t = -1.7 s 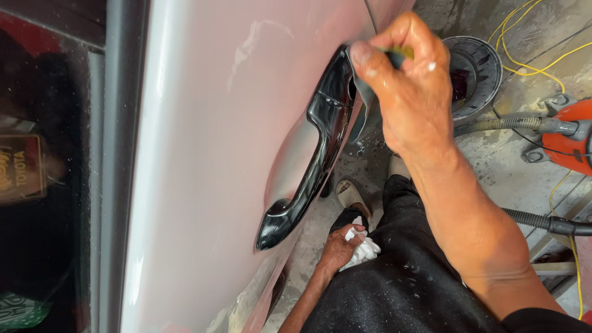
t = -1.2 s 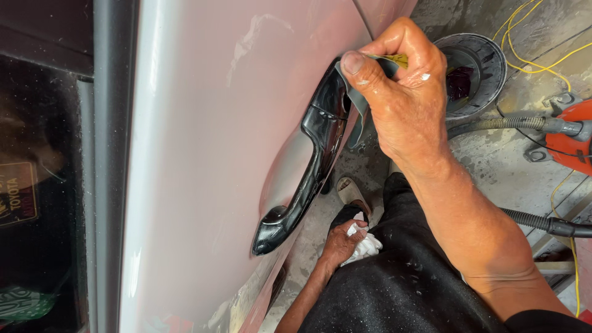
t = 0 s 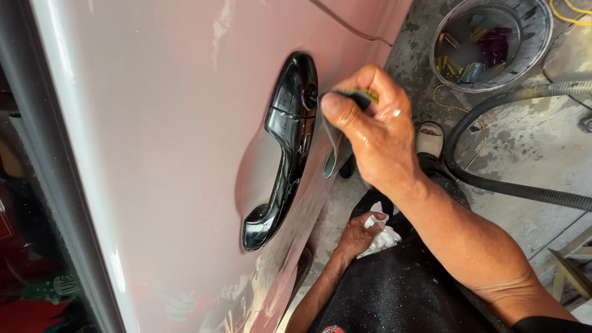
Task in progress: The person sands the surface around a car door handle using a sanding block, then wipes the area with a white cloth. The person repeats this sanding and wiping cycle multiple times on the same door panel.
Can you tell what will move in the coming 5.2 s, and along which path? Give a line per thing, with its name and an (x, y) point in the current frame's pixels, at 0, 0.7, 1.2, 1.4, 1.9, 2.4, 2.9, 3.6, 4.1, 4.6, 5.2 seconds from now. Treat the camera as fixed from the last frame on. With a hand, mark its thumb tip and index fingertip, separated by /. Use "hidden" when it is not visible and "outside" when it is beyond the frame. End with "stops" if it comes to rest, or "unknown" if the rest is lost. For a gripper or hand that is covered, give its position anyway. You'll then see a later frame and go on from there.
folded gray sandpaper with yellow backing: (339, 130) (335, 137) (340, 126) (336, 167) (316, 178) (305, 217) (309, 201) (321, 195) (330, 218) (315, 234) (309, 221)
white cloth: (381, 236) (378, 235) (383, 237) (388, 242) (378, 244) (361, 249) (361, 250) (362, 249) (370, 251) (361, 256) (364, 254)
left hand: (386, 222)/(385, 216) (384, 221)/(385, 215) (389, 221)/(388, 215) (394, 221)/(390, 213) (386, 232)/(383, 218) (368, 238)/(368, 230) (368, 241)/(368, 232) (370, 237)/(371, 228) (376, 239)/(378, 228) (365, 242)/(370, 234) (368, 241)/(372, 233)
right hand: (328, 106)/(339, 104) (314, 105)/(333, 106) (327, 101)/(347, 99) (311, 164)/(328, 155) (307, 171)/(326, 164) (297, 198)/(317, 190) (292, 203)/(314, 198) (307, 172)/(333, 175) (302, 196)/(318, 209) (290, 206)/(305, 222) (281, 196)/(295, 205)

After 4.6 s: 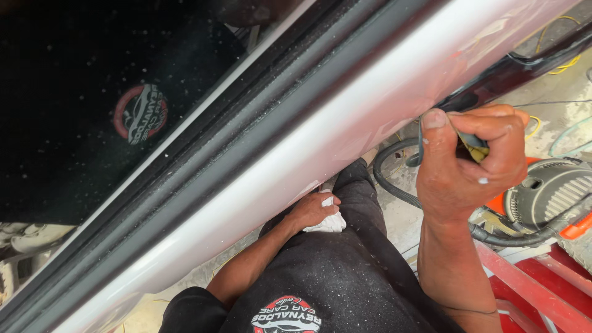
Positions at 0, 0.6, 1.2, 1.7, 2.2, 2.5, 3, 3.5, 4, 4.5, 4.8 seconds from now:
folded gray sandpaper with yellow backing: (467, 144) (489, 122) (541, 88) (490, 118) (543, 93) (555, 89) (487, 136) (477, 134) (551, 96) (491, 107) (505, 84)
left hand: (343, 206)/(342, 201) (341, 207)/(343, 201) (352, 207)/(354, 199) (348, 206)/(348, 199) (345, 207)/(347, 199) (345, 207)/(346, 199) (342, 206)/(343, 199) (338, 209)/(338, 202) (329, 212)/(328, 207) stops
right hand: (440, 104)/(457, 128) (470, 79)/(482, 97) (495, 64)/(509, 84) (471, 75)/(489, 96) (489, 70)/(499, 99) (497, 72)/(502, 99) (478, 81)/(496, 104) (453, 103)/(471, 118) (508, 69)/(516, 98) (541, 55)/(545, 73) (538, 60)/(520, 83)

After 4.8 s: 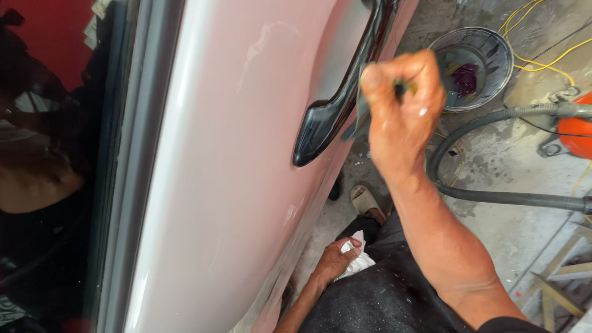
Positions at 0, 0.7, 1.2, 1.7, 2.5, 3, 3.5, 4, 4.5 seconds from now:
folded gray sandpaper with yellow backing: (364, 109) (373, 85) (387, 64) (403, 24) (412, 6) outside outside (409, 40) (413, 33)
white cloth: (357, 261) (361, 259) (362, 255) (377, 245) (393, 235) (399, 231) (402, 233) (393, 239) (395, 240)
left hand: (362, 248)/(361, 244) (365, 248)/(364, 245) (368, 249)/(365, 247) (382, 237)/(380, 235) (397, 221)/(395, 220) (404, 217)/(401, 215) (406, 219)/(402, 216) (397, 228)/(394, 227) (400, 228)/(397, 228)
right hand: (365, 86)/(383, 98) (377, 42)/(384, 57) (392, 22)/(393, 26) (378, 12)/(401, 14) outside outside outside (386, 33)/(404, 36) (372, 36)/(396, 25)

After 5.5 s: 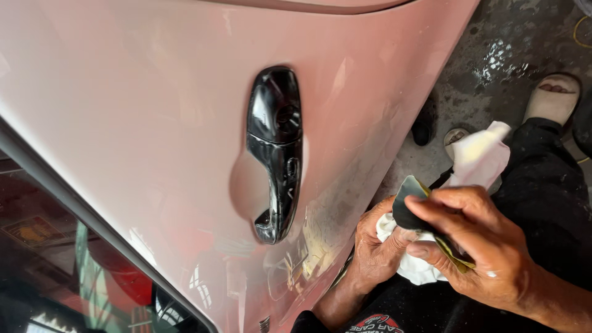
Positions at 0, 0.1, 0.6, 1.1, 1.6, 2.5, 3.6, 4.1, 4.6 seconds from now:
folded gray sandpaper with yellow backing: (421, 215) (429, 227) (427, 232) (310, 219) (304, 217) (338, 182) (371, 147) (334, 197) (321, 247)
white cloth: (424, 254) (424, 264) (408, 264) (376, 276) (382, 276) (399, 267) (407, 266) (401, 274) (393, 287)
left hand: (417, 227)/(419, 201) (423, 231)/(420, 206) (408, 244)/(402, 209) (371, 254)/(373, 245) (374, 252)/(376, 235) (393, 245)/(394, 230) (405, 250)/(407, 236) (400, 254)/(403, 233) (401, 262)/(403, 242)
right hand: (413, 244)/(419, 199) (414, 257)/(410, 217) (425, 254)/(417, 215) (299, 240)/(315, 174) (290, 246)/(309, 178) (325, 202)/(319, 116) (338, 185)/(324, 105) (316, 214)/(320, 132) (317, 254)/(323, 201)

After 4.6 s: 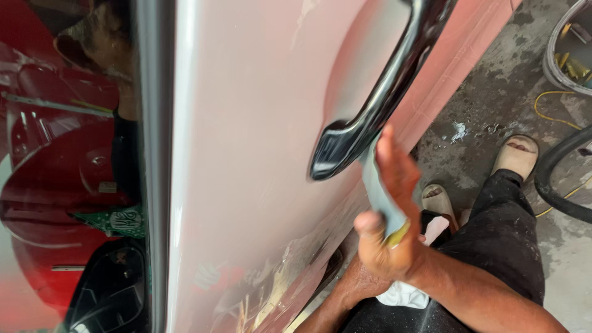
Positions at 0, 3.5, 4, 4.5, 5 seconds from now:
folded gray sandpaper with yellow backing: (381, 194) hidden hidden (368, 162) (385, 176)
white cloth: (404, 292) (487, 288) (481, 289) (477, 288) (486, 287)
left hand: (417, 262)/(417, 244) (476, 268)/(471, 246) (471, 267)/(466, 243) (468, 265)/(464, 242) (481, 266)/(477, 242)

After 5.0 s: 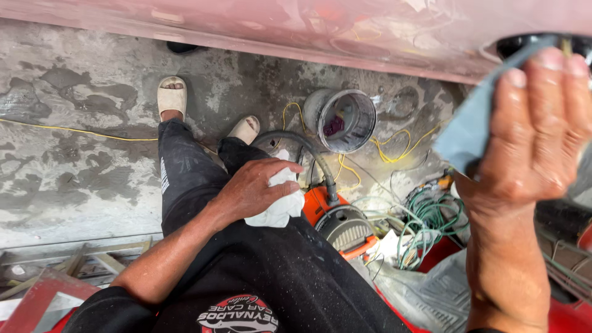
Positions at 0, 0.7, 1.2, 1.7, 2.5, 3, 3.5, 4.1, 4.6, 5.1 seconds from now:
folded gray sandpaper with yellow backing: (474, 120) (486, 132) (466, 128) (535, 149) outside outside (583, 158) outside outside (570, 123)
white cloth: (278, 199) (275, 197) (277, 205) (277, 206) (277, 205) (277, 201) (269, 201) (274, 203) (278, 204) (287, 211)
left hand: (296, 187)/(301, 171) (294, 185)/(296, 167) (298, 194)/(301, 177) (295, 194)/(297, 175) (299, 193)/(300, 176) (300, 190)/(301, 173) (290, 186)/(291, 169) (295, 190)/(295, 172) (297, 190)/(298, 172) (308, 199)/(306, 177)
right hand: (504, 106)/(524, 85) (509, 104)/(536, 76) (503, 101)/(530, 67) (532, 124)/(579, 96) outside outside outside outside outside (518, 135)/outside

